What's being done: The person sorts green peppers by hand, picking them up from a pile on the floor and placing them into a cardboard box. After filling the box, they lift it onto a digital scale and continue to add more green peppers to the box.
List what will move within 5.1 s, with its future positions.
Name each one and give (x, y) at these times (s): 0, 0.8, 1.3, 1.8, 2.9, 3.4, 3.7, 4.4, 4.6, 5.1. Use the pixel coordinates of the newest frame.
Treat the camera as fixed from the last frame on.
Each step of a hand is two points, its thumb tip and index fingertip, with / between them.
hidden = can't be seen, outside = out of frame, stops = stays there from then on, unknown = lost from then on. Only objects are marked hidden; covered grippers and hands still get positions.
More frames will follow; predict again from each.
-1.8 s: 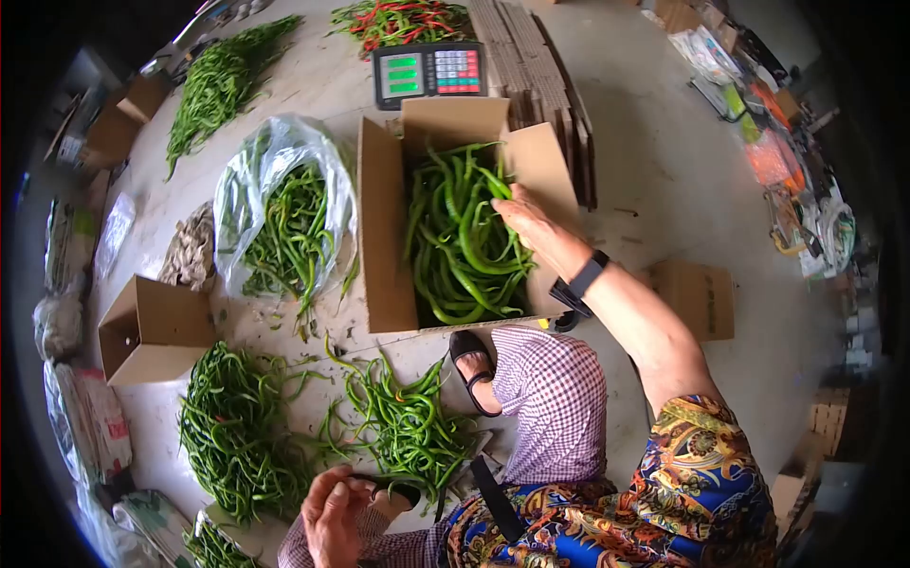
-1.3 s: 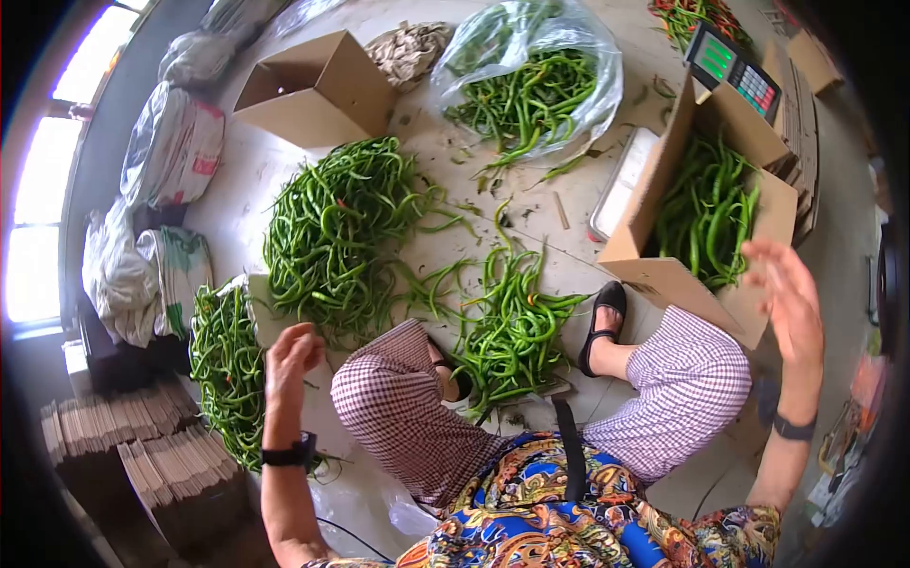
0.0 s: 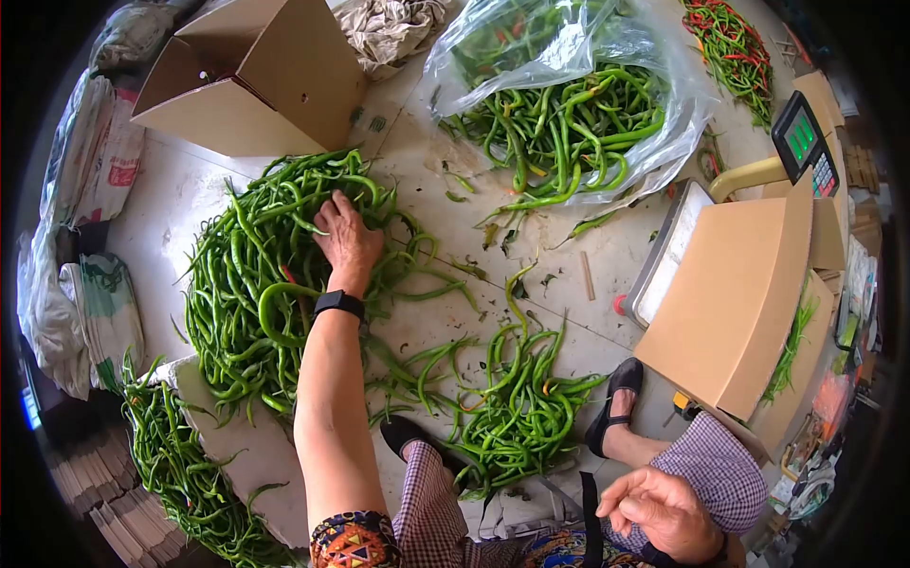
bunch of long green peppers: (355, 196) (346, 211) (376, 225) (417, 244) (380, 278) (321, 497) outside outside outside outside

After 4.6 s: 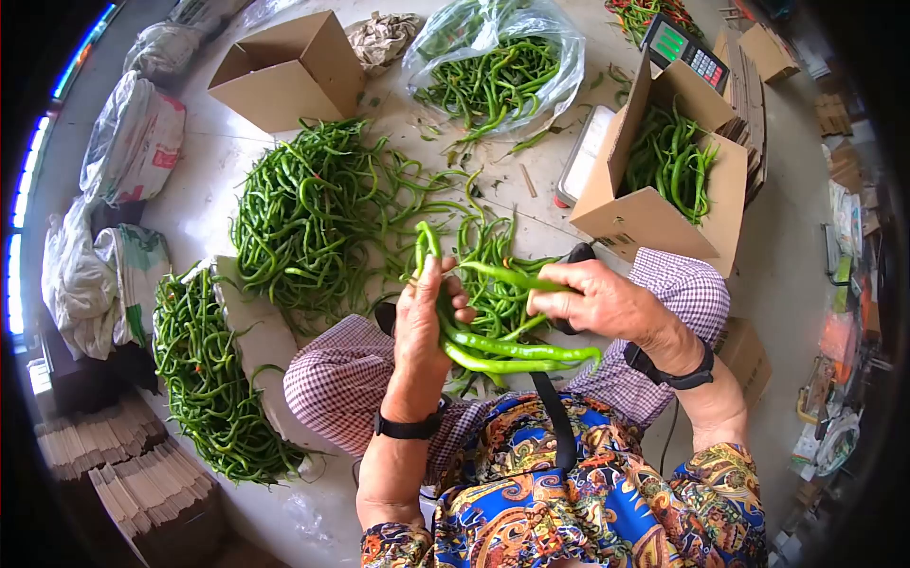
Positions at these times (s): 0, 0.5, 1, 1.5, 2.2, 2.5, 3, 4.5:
bunch of long green peppers: (481, 315) (481, 311) (503, 297) (523, 278) (540, 267) (542, 272) (542, 263) (498, 301)
left hand: (428, 261)/(449, 264) (462, 267)/(468, 266) (451, 265)/(473, 261) (501, 279)/(494, 265) (521, 287)/(512, 265) (533, 298)/(525, 272) (540, 300)/(530, 269) (503, 289)/(517, 244)
right hand: (537, 306)/(535, 306) (514, 370)/(520, 332) (531, 316)/(512, 313) (566, 286)/(536, 279) (571, 249)/(571, 242) (563, 248)/(553, 246) (548, 265)/(527, 261) (503, 321)/(501, 308)

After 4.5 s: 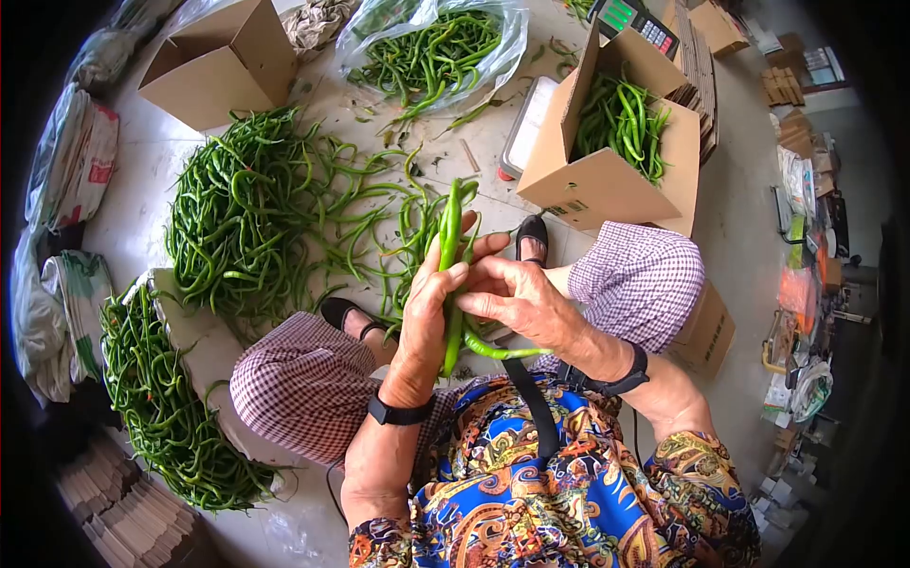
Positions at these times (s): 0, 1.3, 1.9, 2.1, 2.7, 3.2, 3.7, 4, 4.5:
bunch of long green peppers: (455, 281) (500, 250) (495, 236) (480, 226) (482, 228) (492, 237) (574, 177) (675, 123) (628, 120)
left hand: (461, 266)/(470, 216) (432, 247)/(444, 242) (492, 282)/(497, 272) (430, 250)/(441, 243) (473, 264)/(489, 254) (488, 275)/(487, 257) (480, 268)/(476, 249) (444, 265)/(444, 244) (215, 364)/(211, 337)
right hand: (463, 303)/(458, 288) (524, 220)/(517, 219) (509, 248)/(508, 254) (548, 230)/(513, 255) (509, 265)/(489, 258) (502, 280)/(492, 263) (592, 222)/(577, 218) (725, 142)/(721, 133) (703, 320)/(689, 308)

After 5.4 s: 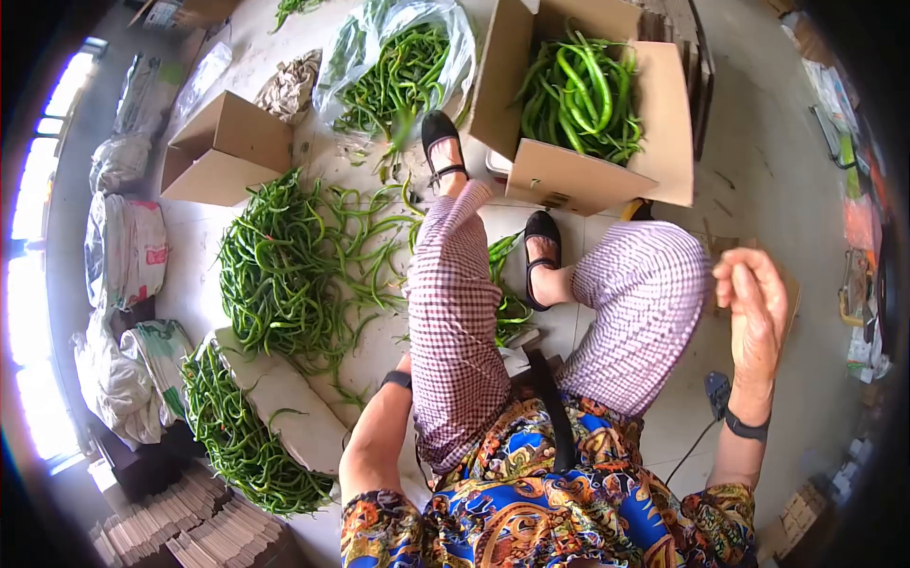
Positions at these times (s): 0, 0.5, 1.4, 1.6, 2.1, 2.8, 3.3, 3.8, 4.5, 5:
small pile of green peppers: (500, 295) (430, 281) (426, 296) (423, 290) (397, 332) (423, 400) (422, 398) (418, 417) stops
few curled green peppers: hidden hidden hidden hidden hidden (346, 401) (346, 401) (344, 392) (333, 391) (321, 388)
left hand: (443, 319)/(438, 302) (474, 282)/(474, 262) (400, 263)/(380, 255) (472, 250)/(461, 233) (439, 337)/(430, 320) (420, 424)/(411, 421) (434, 403)/(412, 383) (353, 394)/(346, 401) (331, 399)/(334, 390) (313, 400)/(314, 384)
right hand: (743, 267)/(727, 255) (674, 232)/(664, 228) (645, 229)/(637, 223) (636, 228)/(626, 220) (644, 236)/(634, 227) (627, 236)/(620, 231) (557, 303)/(552, 298) (501, 306)/(501, 306) (487, 330)/(487, 333) (507, 334)/(506, 335)

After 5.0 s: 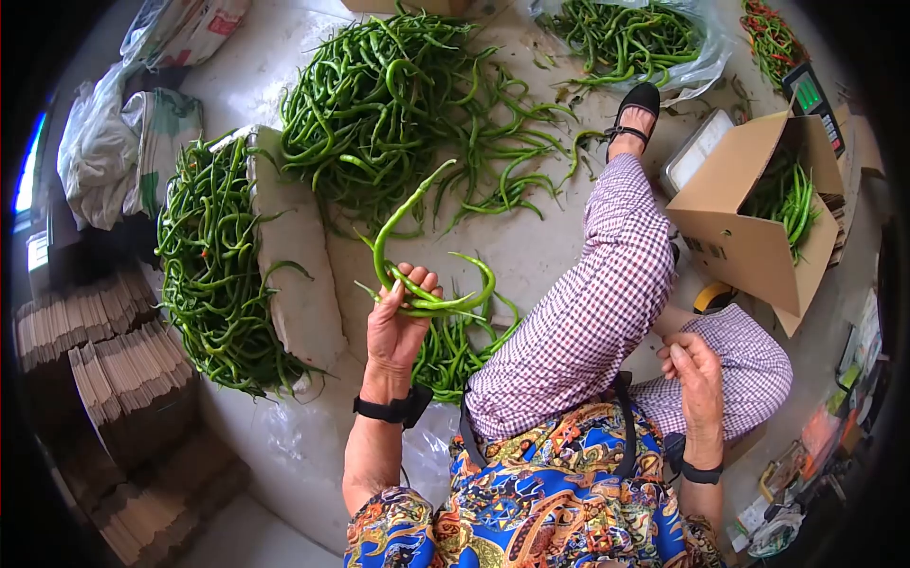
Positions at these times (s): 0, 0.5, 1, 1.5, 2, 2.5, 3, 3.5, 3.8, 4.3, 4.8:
cardboard box of green peppers: (756, 210) (756, 210) (756, 210) (756, 210) (756, 210) (756, 210) (756, 210) (756, 210) (756, 210) (760, 188) (764, 204)
small pile of green peppers: (455, 355) (455, 355) (455, 355) (436, 331) (425, 302) hidden hidden hidden hidden hidden hidden
few curled green peppers: (415, 277) (434, 253) hidden hidden hidden hidden hidden hidden hidden hidden hidden
left hand: (395, 287)/(405, 266) (409, 284)/(421, 258) (508, 305)/(510, 279) (480, 327)/(477, 318) (457, 320)/(449, 312) (483, 302)/(474, 292) (549, 253)/(536, 249) (581, 185)/(567, 180) (721, 79)/(701, 80) (784, 139)/(775, 147) (759, 152)/(754, 153)
right hand: (679, 346)/(668, 343) (678, 350)/(667, 347) (683, 358)/(671, 354) (691, 359)/(678, 356) (763, 388)/(758, 378) (856, 416)/(853, 402) (853, 293)/(844, 286) (854, 312)/(851, 303) (848, 320)/(843, 310) (804, 262)/(813, 271) (824, 272)/(820, 272)

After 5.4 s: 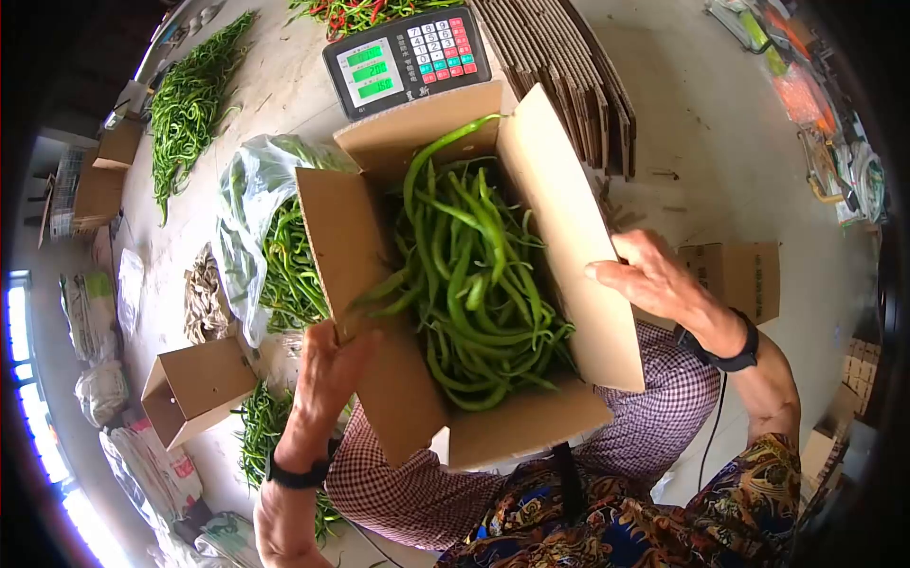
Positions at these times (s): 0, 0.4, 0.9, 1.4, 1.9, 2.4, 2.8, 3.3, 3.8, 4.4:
pair of long green peppers: hidden (401, 276) (416, 275) (430, 275) (448, 311) (490, 356) (454, 358) (462, 330) (425, 283) (428, 275)
few curved green peppers: hidden (459, 176) (459, 176) (450, 197) (482, 214) (491, 226) (494, 215) (507, 212) (498, 217) (505, 222)
left hand: (372, 329)/(374, 321) (377, 336)/(385, 329) (424, 307)/(412, 264) (426, 304)/(424, 265) (440, 361)/(443, 320) (462, 418)/(469, 371) (434, 427)/(447, 380) (464, 386)/(457, 347) (445, 325)/(433, 300) (490, 376)/(492, 361)
right hand: (593, 274)/(606, 274) (596, 275)/(605, 274) (542, 203)/(546, 186) (471, 184)/(461, 171) (504, 235)/(514, 218) (491, 242)/(500, 235) (484, 215)/(494, 224) (524, 239)/(496, 244) (504, 262)/(512, 223) (549, 328)/(543, 317)

